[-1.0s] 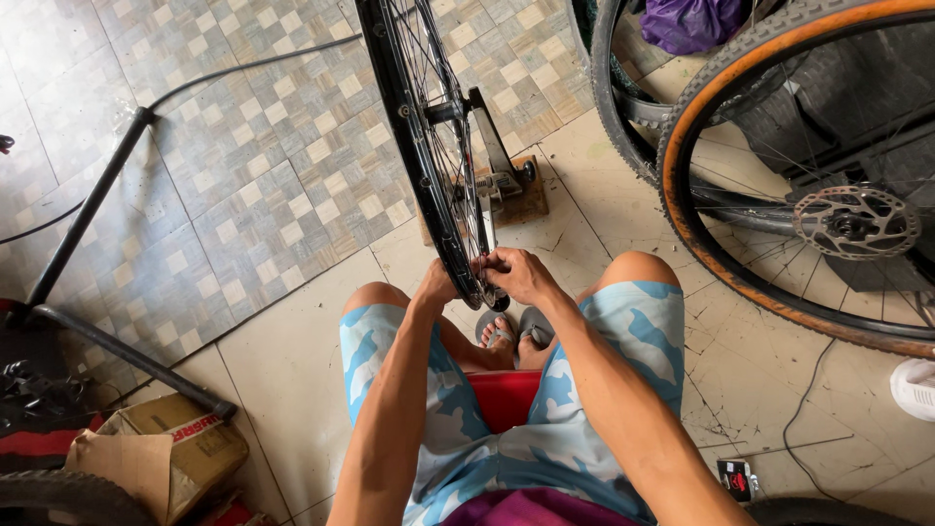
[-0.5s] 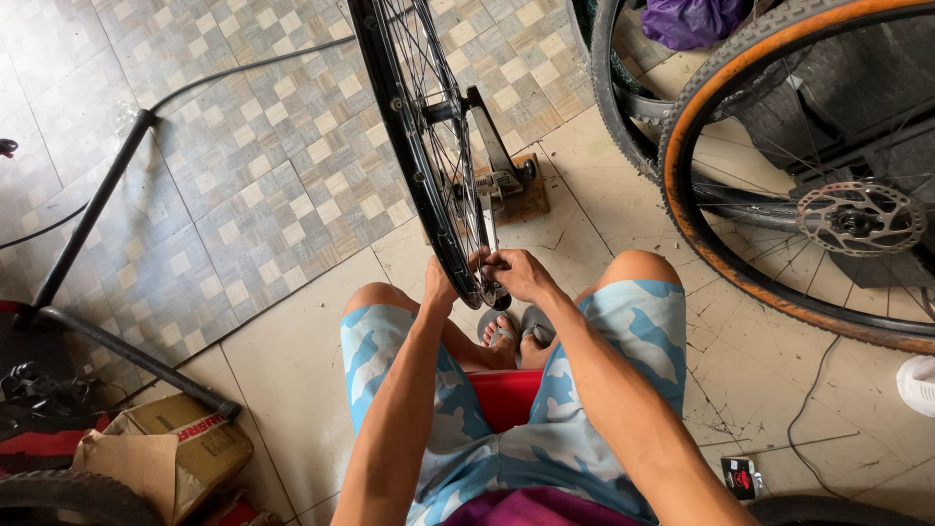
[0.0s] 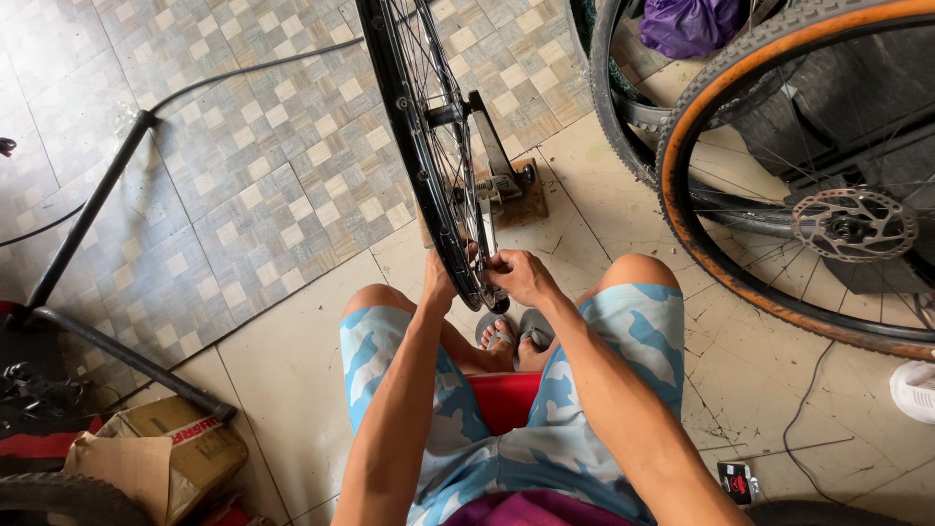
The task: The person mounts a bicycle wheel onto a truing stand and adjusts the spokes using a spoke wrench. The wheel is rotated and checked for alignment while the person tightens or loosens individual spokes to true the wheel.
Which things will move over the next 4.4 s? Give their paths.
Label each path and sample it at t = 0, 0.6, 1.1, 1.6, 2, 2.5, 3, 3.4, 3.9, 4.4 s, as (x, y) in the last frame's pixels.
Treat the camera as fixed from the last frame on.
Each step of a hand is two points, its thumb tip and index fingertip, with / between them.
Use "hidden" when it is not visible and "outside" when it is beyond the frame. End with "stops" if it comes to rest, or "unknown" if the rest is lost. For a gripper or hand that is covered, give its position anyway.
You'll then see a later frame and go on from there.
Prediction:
left hand: (474, 244)/(471, 255) (481, 260)/(470, 272) (475, 247)/(466, 269) (470, 248)/(468, 252) (475, 253)/(470, 265) (480, 265)/(473, 274) (483, 258)/(463, 274) (476, 247)/(477, 256) (471, 257)/(472, 269) (479, 261)/(471, 274)

